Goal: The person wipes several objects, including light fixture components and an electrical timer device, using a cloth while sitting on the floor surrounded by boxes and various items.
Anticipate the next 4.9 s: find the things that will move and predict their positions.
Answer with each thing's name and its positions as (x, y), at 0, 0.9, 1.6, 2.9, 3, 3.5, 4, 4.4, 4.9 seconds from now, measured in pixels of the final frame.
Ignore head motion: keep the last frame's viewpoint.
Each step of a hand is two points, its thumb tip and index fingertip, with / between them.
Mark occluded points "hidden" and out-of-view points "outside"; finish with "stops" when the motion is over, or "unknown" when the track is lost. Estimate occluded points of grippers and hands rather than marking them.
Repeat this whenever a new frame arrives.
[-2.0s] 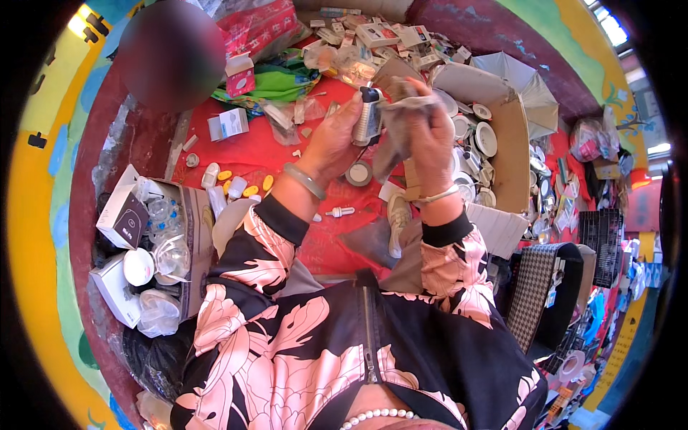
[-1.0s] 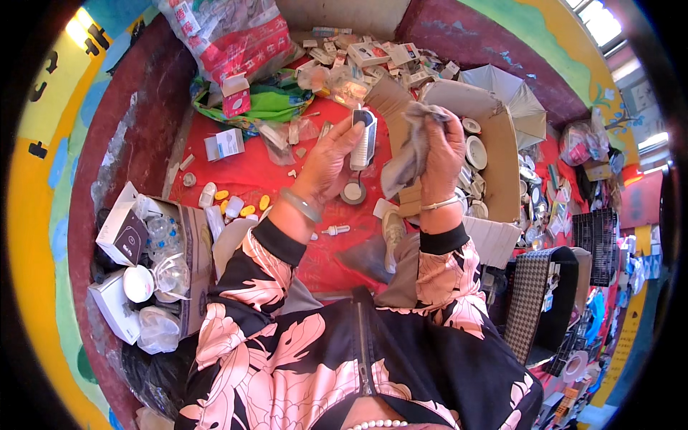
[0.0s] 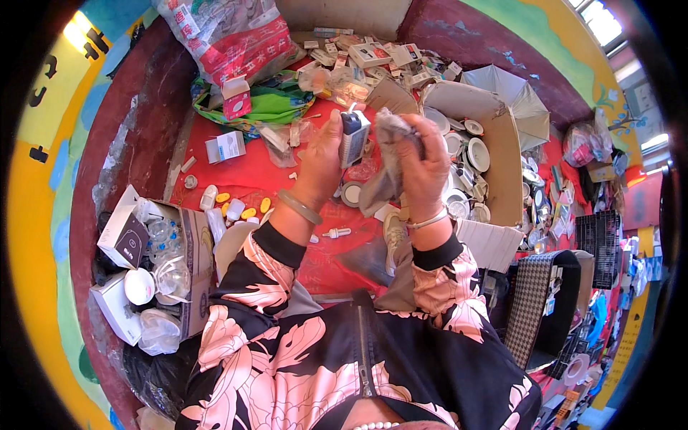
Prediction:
white and dark blue LED driver with cable: (354, 137) (335, 118) (332, 125) (330, 145) (333, 143) (334, 133) (333, 135) (338, 133) (345, 155)
grey wiping cloth: (387, 156) (344, 133) (340, 140) (348, 155) (376, 179) (347, 168) (335, 162) (339, 158) (371, 157)
left hand: (338, 119)/(362, 111) (313, 109)/(340, 101) (317, 112)/(338, 114) (311, 111)/(328, 126) (312, 108)/(334, 120) (318, 116)/(341, 122) (317, 115)/(341, 119) (329, 120)/(352, 123) (332, 120)/(357, 123)
right hand: (398, 137)/(404, 122) (345, 165)/(329, 146) (355, 163)/(333, 150) (358, 170)/(347, 160) (385, 149)/(376, 136) (354, 163)/(339, 152) (353, 178)/(337, 171) (356, 174)/(339, 165) (388, 138)/(374, 124)

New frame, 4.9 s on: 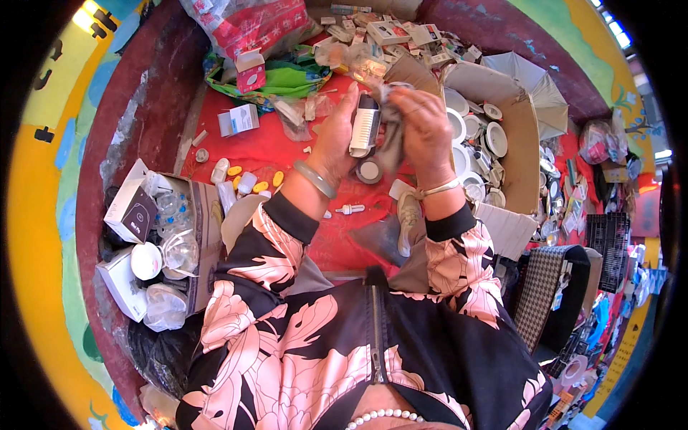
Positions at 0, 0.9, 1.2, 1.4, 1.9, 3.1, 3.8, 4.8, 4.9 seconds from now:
white and dark blue LED driver with cable: (364, 126) (332, 101) (350, 109) (346, 122) (342, 112) (363, 103) (372, 102) (374, 117) (362, 95)
grey wiping cloth: (391, 129) (389, 152) (392, 117) (364, 140) (399, 144) (375, 103) (419, 135) (385, 130) (363, 138)
left hand: (352, 90)/(377, 95) (307, 78)/(337, 78) (336, 82)/(362, 89) (334, 90)/(357, 93) (324, 85)/(349, 87) (382, 118)/(384, 91) (385, 116)/(373, 87) (364, 97)/(385, 93) (345, 87)/(368, 84)
right hand: (410, 111)/(396, 95) (407, 129)/(397, 111) (405, 102)/(399, 83) (370, 126)/(353, 110) (412, 110)/(400, 100) (384, 135)/(369, 114) (434, 111)/(423, 96) (392, 120)/(387, 99) (373, 139)/(360, 121)

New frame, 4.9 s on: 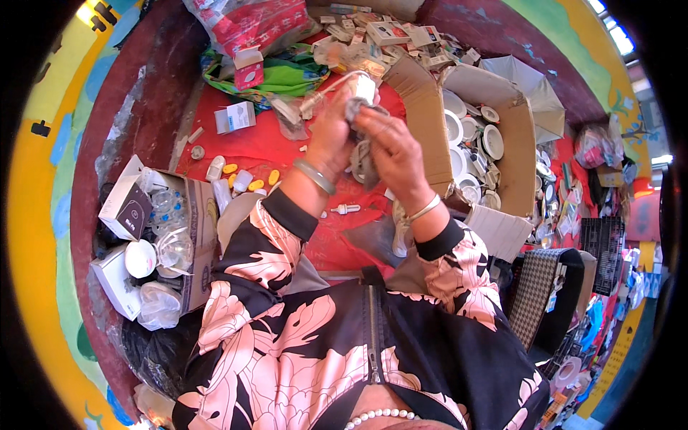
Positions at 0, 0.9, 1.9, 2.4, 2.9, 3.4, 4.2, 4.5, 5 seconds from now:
white and dark blue LED driver with cable: (362, 95) (374, 123) (353, 95) (381, 129) (385, 125) (383, 151) (370, 136) (344, 110) (339, 128)
grey wiping cloth: (363, 138) (393, 138) (353, 131) (424, 158) (431, 184) (431, 184) (422, 113) (430, 101) (429, 134)
left hand: (346, 86)/(368, 84) (368, 96)/(392, 94) (334, 86)/(360, 81) (384, 113)/(386, 94) (387, 128)/(391, 99) (387, 115)/(401, 122) (366, 102)/(381, 108) (332, 78)/(349, 79) (343, 97)/(352, 99)
right hand: (372, 139)/(360, 120) (400, 121)/(392, 112) (363, 140)/(347, 125) (419, 113)/(418, 100) (412, 132)/(409, 128) (416, 128)/(415, 120) (447, 102)/(432, 94) (477, 108)/(466, 100) (476, 116)/(455, 102)

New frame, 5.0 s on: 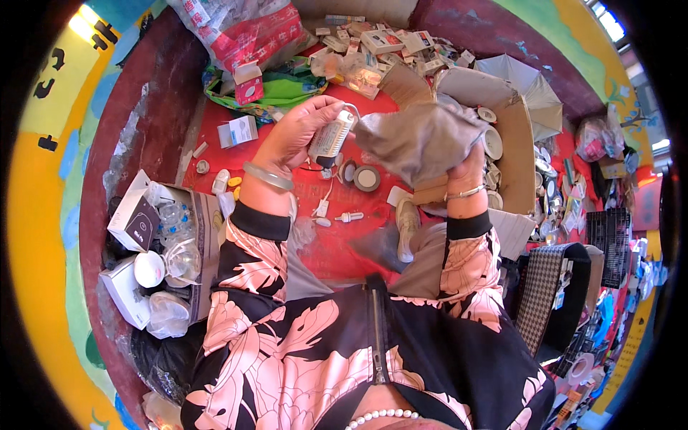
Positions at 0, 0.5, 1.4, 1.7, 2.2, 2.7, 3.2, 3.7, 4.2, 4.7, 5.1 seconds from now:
white and dark blue LED driver with cable: (333, 138) (343, 151) (360, 175) (348, 176) (293, 169) (304, 131) (319, 119) (336, 106) (393, 93) (496, 109) (509, 177)
grey wiping cloth: (421, 138) (379, 170) (400, 186) (408, 189) (396, 196) (389, 133) (351, 116) (376, 130) (389, 138) stops
left hand: (335, 108)/(345, 110) (372, 182)/(384, 156) (359, 194)/(365, 176) (343, 193)/(350, 175) (292, 181)/(296, 157) (289, 108)/(296, 102) (334, 106)/(347, 100) (309, 87)/(335, 78) (348, 99)/(374, 102) (371, 112)/(375, 114) (370, 117)/(375, 119)
right hand: (468, 117)/(446, 105) (375, 165)/(367, 162) (394, 183)/(388, 182) (403, 187)/(400, 185) (383, 166)/(375, 166) (396, 118)/(382, 118) (354, 122)/(354, 106) (365, 121)/(366, 115) (401, 105)/(383, 104) (503, 117)/(495, 116) (507, 180)/(506, 181)

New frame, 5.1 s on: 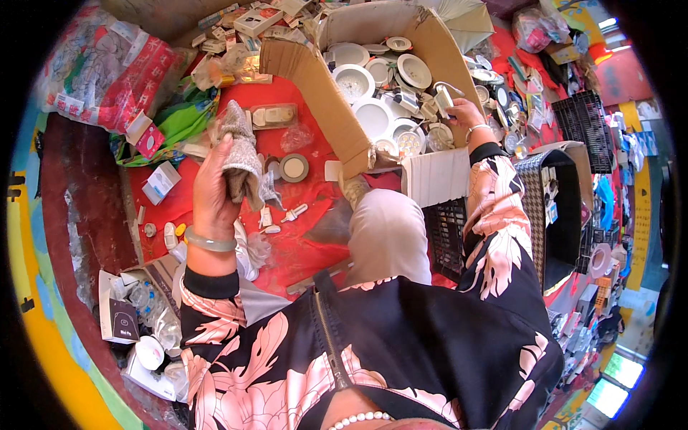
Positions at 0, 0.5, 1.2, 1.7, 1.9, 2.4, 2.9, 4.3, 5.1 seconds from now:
white and dark blue LED driver with cable: (444, 102) (431, 121) (428, 117) hidden hidden hidden hidden hidden hidden
grey wiping cloth: (239, 156) (238, 162) (225, 164) (179, 172) (216, 158) (308, 101) (313, 124) (306, 157) (345, 138)
left hand: (225, 138)/(234, 133) (224, 145)/(234, 140) (203, 148)/(213, 146) (150, 166)/(156, 156) (179, 150)/(192, 135) (136, 172)/(149, 173) (147, 230)/(153, 221) (282, 229)/(282, 227) (249, 155)/(249, 155)
right hand: (443, 107)/(443, 107) (435, 128)/(439, 130) (430, 118)/(436, 119) (347, 78)/(346, 66) (238, 174)/(207, 127) (336, 78)/(310, 78) (335, 92)/(311, 97) (315, 124)/(295, 128) (362, 114)/(333, 117)

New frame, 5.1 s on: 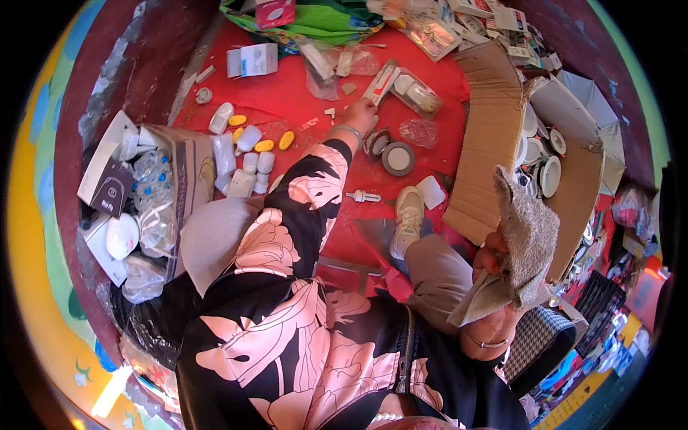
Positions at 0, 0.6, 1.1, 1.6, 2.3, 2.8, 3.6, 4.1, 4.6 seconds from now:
grey wiping cloth: (518, 245) (516, 250) (498, 245) (487, 231) (466, 227) (470, 228) (484, 245) (481, 250) (473, 254)
small white oval plastic piece: hidden hidden hidden (355, 117) hidden hidden (263, 136) stops
small white oval plastic piece: hidden hidden (366, 94) (367, 93) (284, 140) (276, 134) (262, 124) stops
long narrow white and red package: (381, 84) (381, 84) (381, 84) (381, 84) (381, 84) (381, 84) (381, 84) (370, 86) (371, 103)
left hand: (372, 112)/(370, 110) (362, 125)/(360, 124) (371, 106)/(369, 89) (339, 81)/(361, 80) (284, 129)/(284, 128) (268, 119)/(266, 119) (364, 107)/(356, 91) (348, 100)/(348, 93) (344, 110)/(345, 103)
right hand: (546, 246)/(527, 220) (546, 245)/(521, 218) (536, 242)/(518, 216) (529, 223)/(511, 200) (510, 216)/(491, 198) (512, 219)/(490, 199) (525, 231)/(502, 211) (521, 236)/(498, 216) (516, 237)/(495, 221)

